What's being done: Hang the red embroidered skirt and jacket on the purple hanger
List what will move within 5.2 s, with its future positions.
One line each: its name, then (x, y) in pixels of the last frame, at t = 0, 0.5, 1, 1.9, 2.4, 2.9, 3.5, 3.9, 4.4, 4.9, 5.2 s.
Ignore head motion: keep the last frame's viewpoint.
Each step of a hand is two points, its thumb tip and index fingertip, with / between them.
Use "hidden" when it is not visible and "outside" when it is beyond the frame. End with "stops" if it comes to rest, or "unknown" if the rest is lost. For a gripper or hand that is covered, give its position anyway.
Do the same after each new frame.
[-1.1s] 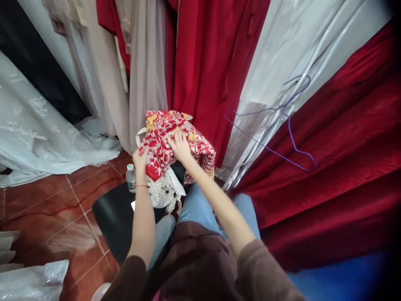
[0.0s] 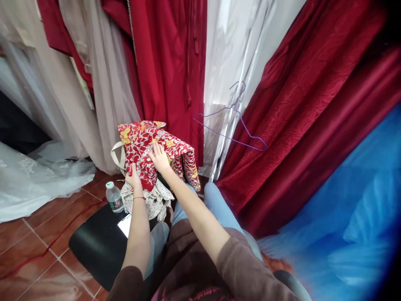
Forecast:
red embroidered skirt: (162, 156) (160, 157) (144, 135) (241, 181) (236, 184) (262, 177) (231, 165) (230, 163) (230, 167) (228, 164) (233, 165)
left hand: (134, 164)/(134, 168) (133, 163)/(134, 167) (143, 156)/(120, 134) (219, 173)/(212, 169) (215, 189)/(212, 192) (215, 153)/(218, 153) (212, 142)/(214, 141) (213, 145)/(218, 144) (212, 149)/(217, 146) stops
right hand: (153, 155)/(151, 153) (152, 155)/(150, 154) (170, 126)/(168, 124) (272, 171)/(274, 173) (287, 183)/(288, 183) (306, 179)/(325, 166) (265, 170)/(263, 169) (260, 164)/(258, 168) (271, 153)/(273, 157) (269, 148)/(270, 153) (279, 152)/(274, 154)

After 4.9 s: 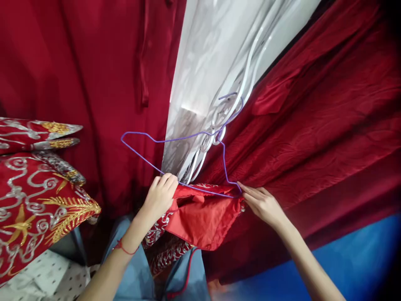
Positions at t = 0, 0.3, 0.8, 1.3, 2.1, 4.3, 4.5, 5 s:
red embroidered skirt: (193, 219) (200, 225) (198, 229) (201, 213) (191, 209) (181, 205) (182, 206) (197, 205)
purple wire hanger: (197, 155) (202, 156) (198, 156) (196, 155) (194, 148) (188, 146) (188, 149) (197, 151)
left hand: (170, 190)/(177, 185) (174, 189)/(179, 186) (173, 189)/(179, 185) (176, 194)/(183, 192) (147, 198)/(149, 192) (127, 96)/(106, 106) (138, 118)/(122, 120) (153, 134)/(133, 140)
right hand: (245, 197)/(245, 202) (258, 209)/(251, 207) (256, 206)/(248, 203) (250, 169)/(242, 165) (216, 164)/(215, 168) (216, 172)/(212, 171) (218, 171)/(214, 170) (228, 171)/(226, 175)

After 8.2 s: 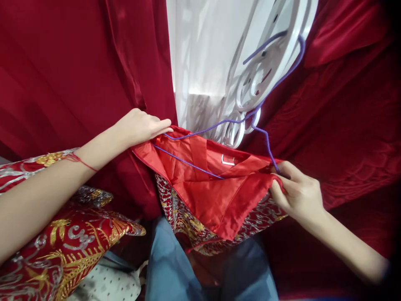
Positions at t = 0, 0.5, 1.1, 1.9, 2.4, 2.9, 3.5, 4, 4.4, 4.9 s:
red embroidered skirt: (210, 196) (210, 198) (215, 197) (222, 198) (221, 202) (233, 197) (232, 193) (236, 194) (231, 191) (236, 193)
purple wire hanger: (233, 142) (238, 139) (256, 134) stops
left hand: (172, 132)/(161, 136) (185, 131)/(177, 137) (179, 140)/(189, 130) (187, 131)/(180, 133) (189, 160)/(195, 139) (195, 155)/(184, 155) (198, 153)/(181, 155) (198, 153)/(186, 152) (196, 154)/(180, 150) (197, 152)/(184, 154)
right hand: (268, 177)/(271, 187) (278, 150)/(272, 151) (215, 182)/(217, 161) (192, 154)/(181, 151) (182, 78)/(181, 101) (182, 195)/(183, 209) (181, 189)/(183, 193) (181, 194)/(181, 196) (181, 196)/(179, 200) (187, 194)/(184, 197)

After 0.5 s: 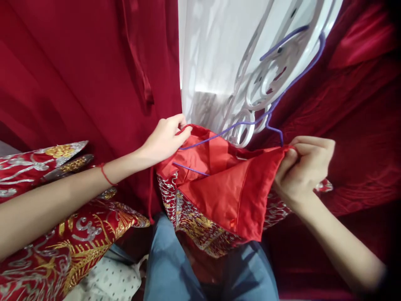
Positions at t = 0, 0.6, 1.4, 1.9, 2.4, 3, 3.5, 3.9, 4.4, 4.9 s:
red embroidered skirt: (216, 196) (222, 196) (230, 197) (228, 202) (240, 197) (238, 192) (242, 194) (237, 191) (242, 193) (239, 192)
purple wire hanger: (247, 138) (267, 133) stops
left hand: (193, 128)/(185, 134) (186, 138)/(196, 128) (196, 128)/(187, 130) (197, 158)/(202, 137) (202, 152)/(190, 152) (206, 151)/(188, 152) (205, 151)/(192, 150) (203, 152)/(187, 147) (204, 150)/(191, 151) (204, 150)/(192, 150)
right hand: (290, 150)/(284, 151) (222, 181)/(226, 160) (201, 151)/(189, 148) (194, 72)/(191, 97) (187, 193)/(187, 206) (185, 187)/(186, 191) (185, 192)/(184, 194) (185, 193)/(183, 198) (190, 192)/(187, 195) (186, 194)/(182, 195)

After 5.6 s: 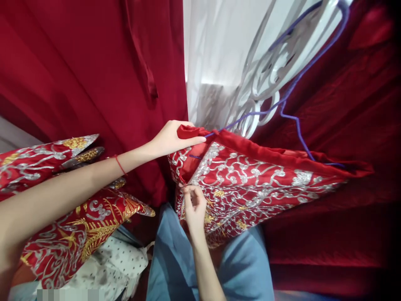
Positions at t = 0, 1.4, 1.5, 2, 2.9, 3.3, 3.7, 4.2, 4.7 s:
red embroidered skirt: (241, 184) (249, 192) (250, 191) (237, 200) (236, 216) (234, 209) (239, 203) (235, 193) (232, 199)
left hand: (206, 140)/(195, 138) (199, 212)/(202, 205) (199, 211)/(201, 203) (160, 138)/(164, 140) (167, 140)/(164, 143) (167, 155)/(173, 159) (165, 162)/(173, 157) (183, 192)/(177, 192) (191, 192)/(191, 199)
right hand: (187, 189)/(184, 192) (204, 183)/(201, 195) (204, 186)/(199, 196) (314, 171)/(330, 151) (320, 136)/(302, 132) (277, 193)/(272, 194) (195, 190)/(190, 185) (187, 188)/(187, 188) (198, 168)/(189, 165)

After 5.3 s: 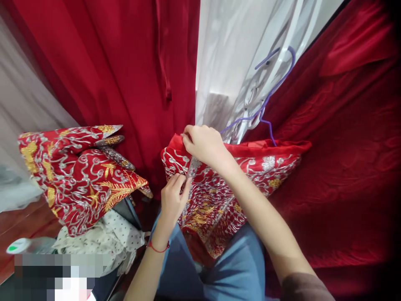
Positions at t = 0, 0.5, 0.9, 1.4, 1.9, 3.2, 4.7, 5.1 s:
red embroidered skirt: (219, 188) (222, 179) (226, 172) (227, 174) (226, 173) (228, 171) (232, 172) (227, 173)
left hand: (189, 180)/(187, 188) (185, 183)/(187, 185) (173, 192)/(185, 194) (188, 197)/(191, 197) (196, 199)/(200, 200) (186, 197)/(186, 196) (176, 195)/(174, 194) (163, 192)/(160, 194)
right hand: (184, 133)/(184, 137) (196, 174)/(206, 151) (191, 222)/(189, 220) (199, 220)/(196, 220) (198, 207)/(191, 208) (196, 203)/(188, 195) (226, 205)/(229, 191) (258, 215)/(256, 210)

